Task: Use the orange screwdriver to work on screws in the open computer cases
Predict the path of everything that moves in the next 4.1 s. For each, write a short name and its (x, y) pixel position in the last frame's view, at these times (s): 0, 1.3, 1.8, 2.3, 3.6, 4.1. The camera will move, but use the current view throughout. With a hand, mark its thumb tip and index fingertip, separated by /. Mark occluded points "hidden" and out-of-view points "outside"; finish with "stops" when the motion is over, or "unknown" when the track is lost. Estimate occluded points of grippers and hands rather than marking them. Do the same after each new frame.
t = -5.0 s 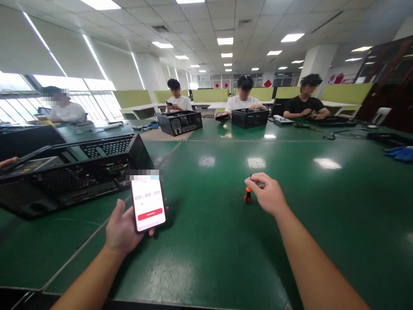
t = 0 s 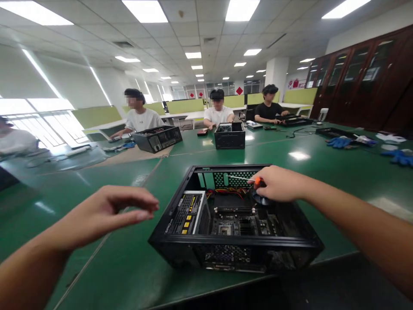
orange screwdriver: (253, 181) (224, 233) (223, 231) (228, 175) (226, 186) (227, 187)
black computer case with black fan: (234, 220) (221, 221) (215, 219) (226, 222) (229, 226) (231, 228)
left hand: (137, 211)/(145, 211) (158, 186)/(179, 198) (158, 185)/(179, 199) (158, 189)/(178, 199) stops
right hand: (259, 193)/(256, 194) (237, 237)/(204, 215) (228, 251)/(215, 220) (234, 189)/(224, 179) (228, 186)/(220, 184) (222, 191)/(218, 185)

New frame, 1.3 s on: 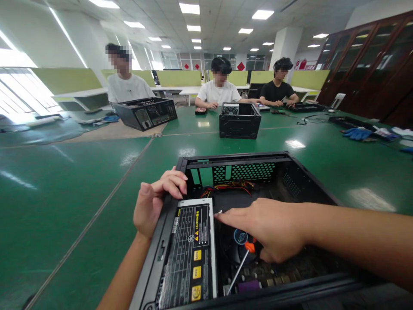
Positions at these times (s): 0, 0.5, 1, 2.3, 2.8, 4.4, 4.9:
orange screwdriver: (247, 252) (244, 246) (265, 172) (260, 189) (260, 190) (291, 209) hidden
black computer case with black fan: (248, 241) (248, 240) (256, 240) (244, 237) (245, 237) (240, 224) (186, 228)
left hand: (145, 184)/(181, 202) (145, 183)/(181, 204) (145, 189)/(180, 203) (149, 186)/(181, 199) (144, 189)/(181, 199) (161, 207)/(188, 192) outside/(117, 294)
right hand: (265, 257)/(216, 222) (254, 277)/(229, 228) (278, 196)/(257, 178) (264, 190)/(248, 185) (252, 197)/(244, 186) (304, 210)/(266, 183) unknown

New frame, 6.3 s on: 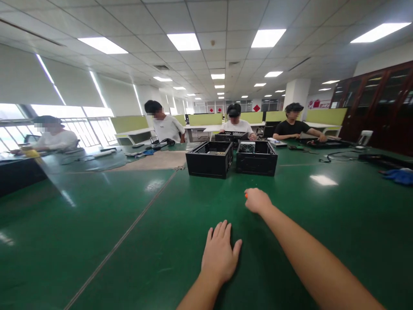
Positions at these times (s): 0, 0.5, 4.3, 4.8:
orange screwdriver: (247, 195) hidden outside (259, 305)
black computer case with blue fan: (256, 158) (251, 157) outside outside
left hand: (238, 241)/(231, 225) (240, 248)/(233, 228) outside unknown
right hand: (245, 200)/(247, 196) (251, 160)/(253, 153) outside unknown

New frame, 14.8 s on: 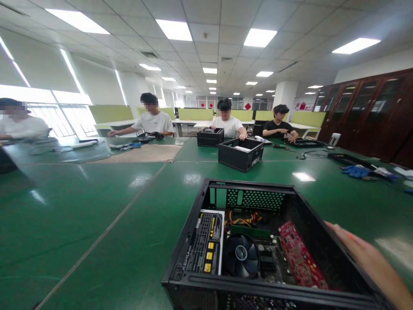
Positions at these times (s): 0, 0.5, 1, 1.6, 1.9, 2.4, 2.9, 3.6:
orange screwdriver: hidden (225, 233) (232, 234) (229, 235) (227, 239) hidden hidden (223, 219)
black computer case with silver power supply: (210, 136) (210, 136) (210, 136) (210, 136) (210, 136) (210, 136) (210, 136) (223, 164)

